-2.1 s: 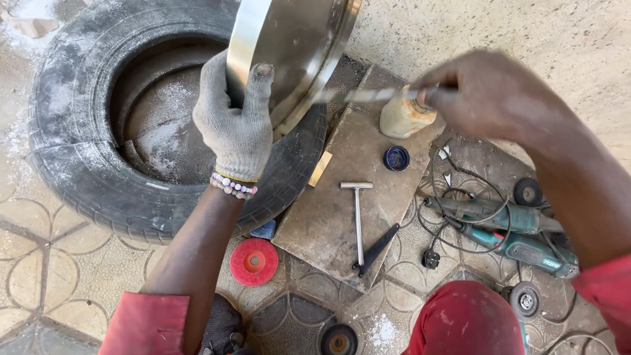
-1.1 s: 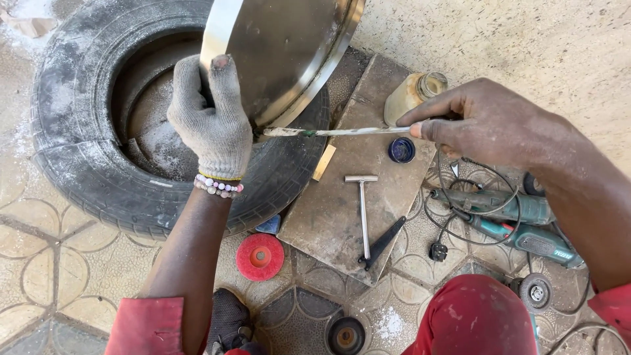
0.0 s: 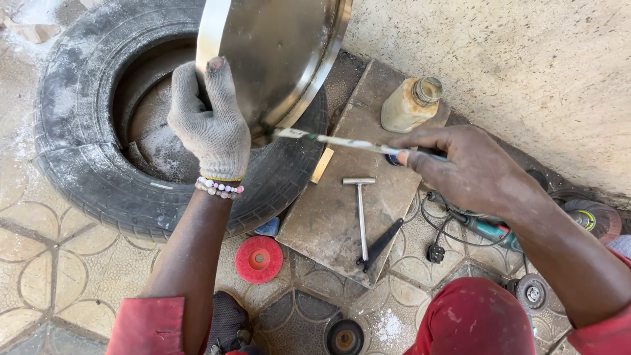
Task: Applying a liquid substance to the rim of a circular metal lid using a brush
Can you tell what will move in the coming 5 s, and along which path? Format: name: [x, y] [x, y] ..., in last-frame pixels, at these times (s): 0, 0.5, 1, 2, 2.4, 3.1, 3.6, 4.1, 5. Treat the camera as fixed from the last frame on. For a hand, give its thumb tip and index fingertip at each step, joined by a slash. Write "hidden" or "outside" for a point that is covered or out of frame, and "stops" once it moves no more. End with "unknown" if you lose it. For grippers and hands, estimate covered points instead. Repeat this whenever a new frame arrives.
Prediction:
round metal lid: [274, 47] [268, 51] [266, 50] [263, 55] [259, 58] [267, 54] [260, 52] [221, 39] [285, 131]
long thin brush: [355, 144] [377, 143] [361, 148] [345, 162] [355, 126] [365, 66] [340, 148] [425, 70] [415, 86]
left hand: [214, 63]/[218, 98] [206, 59]/[216, 88] [203, 54]/[213, 87] [203, 62]/[211, 95] [197, 66]/[208, 97] [209, 69]/[213, 98] [204, 71]/[210, 87] [136, 37]/[155, 73] [160, 123]/[203, 139]
right hand: [401, 155]/[385, 145] [433, 163]/[418, 155] [409, 167]/[399, 160] [403, 175]/[386, 165] [405, 127]/[396, 127] [407, 55]/[402, 54] [367, 171]/[361, 154] [488, 154]/[482, 141] [469, 159]/[460, 149]

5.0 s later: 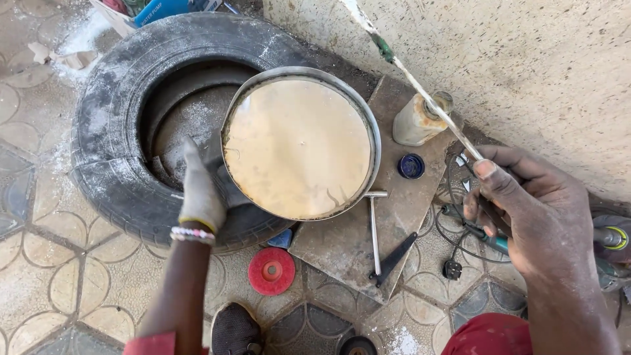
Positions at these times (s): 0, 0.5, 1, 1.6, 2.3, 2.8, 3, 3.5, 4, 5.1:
round metal lid: [301, 143] [301, 143] [293, 94] [284, 72] [321, 77] [323, 78] [319, 77] [301, 90] [311, 85] [292, 94]
long thin brush: [426, 96] [409, 101] [461, 99] [420, 133] [395, 179] [396, 156] [413, 141] [580, 108] [463, 104] [506, 159]
left hand: [185, 135]/[224, 151] [234, 65]/[245, 99] [230, 31]/[208, 76] [224, 70]/[229, 99] [271, 114]/[253, 111] [282, 136]/[259, 123] [271, 139]/[255, 134] [253, 142]/[238, 148] [257, 145]/[246, 135] [235, 132]/[232, 132]
right hand: [483, 166]/[473, 156] [466, 165]/[454, 159] [531, 172]/[529, 147] [459, 175]/[457, 156] [445, 194]/[435, 186] [439, 155]/[419, 150] [461, 139]/[440, 141] outside [486, 93]/[479, 100] [626, 216]/[597, 187]

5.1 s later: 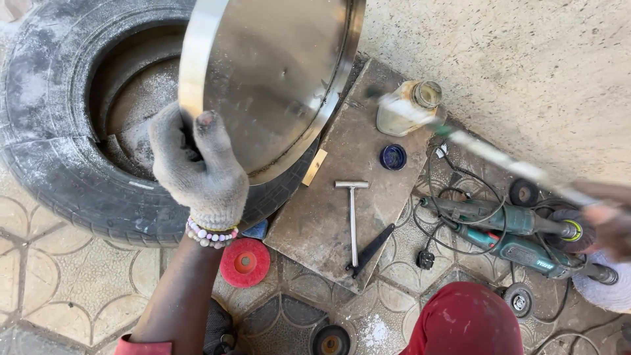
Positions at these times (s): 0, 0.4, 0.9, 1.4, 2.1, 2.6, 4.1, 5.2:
round metal lid: [272, 74] [265, 75] [264, 74] [273, 75] [272, 81] [272, 82] [279, 65] [254, 77]
long thin brush: [488, 154] [399, 185] [380, 198] [376, 204] [382, 177] [386, 172] [383, 166] [377, 198]
left hand: [202, 117]/[199, 115] [191, 111]/[194, 113] [194, 111]/[196, 109] [201, 121]/[197, 116] [197, 131]/[197, 134] [196, 131]/[199, 130] [216, 128]/[211, 114] [194, 153]/[194, 143]
right hand: [594, 217]/[570, 186] [452, 223]/[443, 202] [430, 230]/[419, 216] [437, 223]/[419, 213] [449, 191]/[429, 181] [447, 186]/[431, 179] [426, 186]/[415, 171] [436, 216]/[415, 199]

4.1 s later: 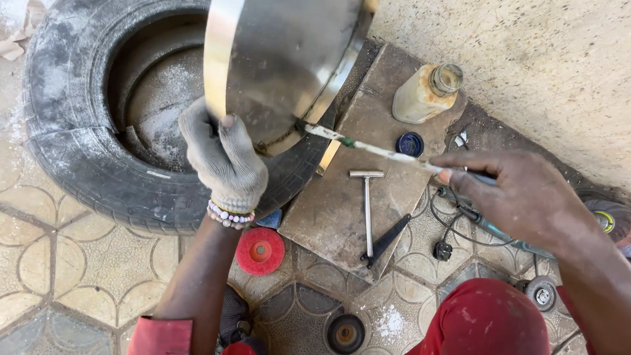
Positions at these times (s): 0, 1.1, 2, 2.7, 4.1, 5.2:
round metal lid: [286, 54] [261, 68] [263, 68] [276, 68] [252, 53] [256, 68]
long thin brush: [394, 156] [389, 189] [371, 184] [379, 154] [428, 106] [378, 160]
left hand: [225, 120]/[220, 107] [204, 147]/[204, 137] [203, 145]/[198, 127] [208, 146]/[201, 125] [191, 103]/[192, 94] [208, 138]/[211, 130]
right hand: [440, 176]/[428, 160] [450, 207]/[428, 189] [431, 196]/[414, 187] [445, 162]/[425, 160] [477, 131]/[470, 115] [431, 183]/[416, 161]

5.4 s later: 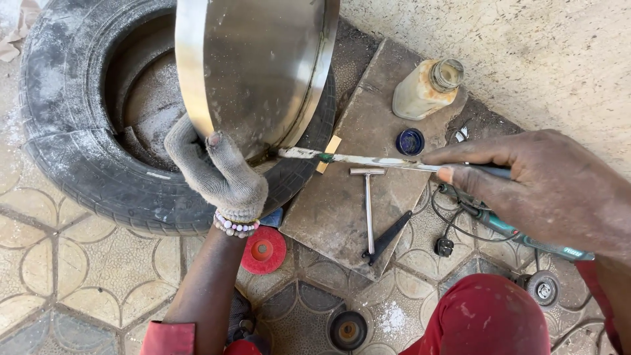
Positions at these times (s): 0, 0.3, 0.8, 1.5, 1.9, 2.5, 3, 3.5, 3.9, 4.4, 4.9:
round metal lid: [258, 61] [260, 61] [260, 62] [258, 61] [261, 59] [256, 57] [259, 51] [264, 50] [262, 42] [262, 45] [253, 46]
long thin brush: [389, 163] [388, 160] [389, 160] [390, 132] [389, 161] [389, 173] [386, 145] [419, 50] [388, 111] outside [400, 67]
left hand: [211, 138]/[208, 124] [212, 141]/[208, 123] [210, 140]/[207, 123] [208, 140]/[207, 129] [214, 141]/[211, 127] [208, 134]/[205, 126] [210, 129]/[210, 126] [214, 133]/[208, 118] [213, 121]/[204, 111] [219, 124]/[211, 114] [211, 119]/[203, 111]
right hand: [445, 173]/[422, 166] [437, 170]/[425, 161] [443, 169]/[427, 164] [447, 132]/[432, 126] [444, 171]/[423, 169] [448, 184]/[428, 174] [447, 152]/[433, 149] [464, 49]/[465, 39] [434, 134]/[435, 118] outside [440, 118]/[438, 84]

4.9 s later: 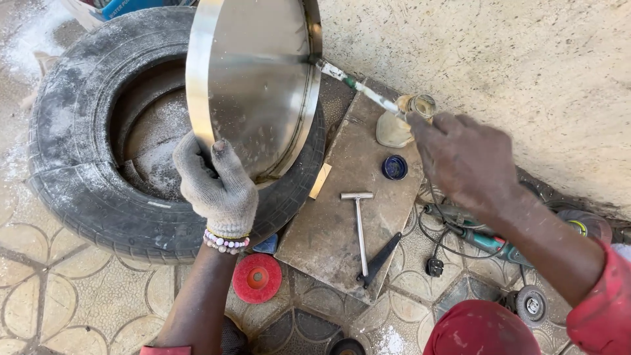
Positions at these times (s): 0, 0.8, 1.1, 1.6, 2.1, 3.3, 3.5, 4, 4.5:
round metal lid: [254, 84] [250, 85] [251, 86] [268, 91] [218, 81] [257, 86] [271, 90] [274, 92] [270, 95]
long thin brush: [380, 100] [369, 83] [363, 134] [390, 166] [450, 152] [382, 120] [368, 148] [373, 190] [373, 189]
left hand: [216, 146]/[207, 140] [212, 149]/[205, 145] [212, 147]/[200, 142] [229, 164]/[211, 148] [162, 124]/[127, 100] [222, 121]/[202, 124] [239, 135]/[209, 118] [245, 137]/[210, 120] [240, 145]/[207, 127]
right hand: [418, 142]/[413, 113] [406, 138]/[410, 112] [400, 168]/[400, 153] [433, 173]/[418, 163] [523, 211]/[510, 195] [422, 155]/[422, 141] [423, 176]/[414, 163] [416, 201]/[402, 194] [416, 194]/[404, 190]

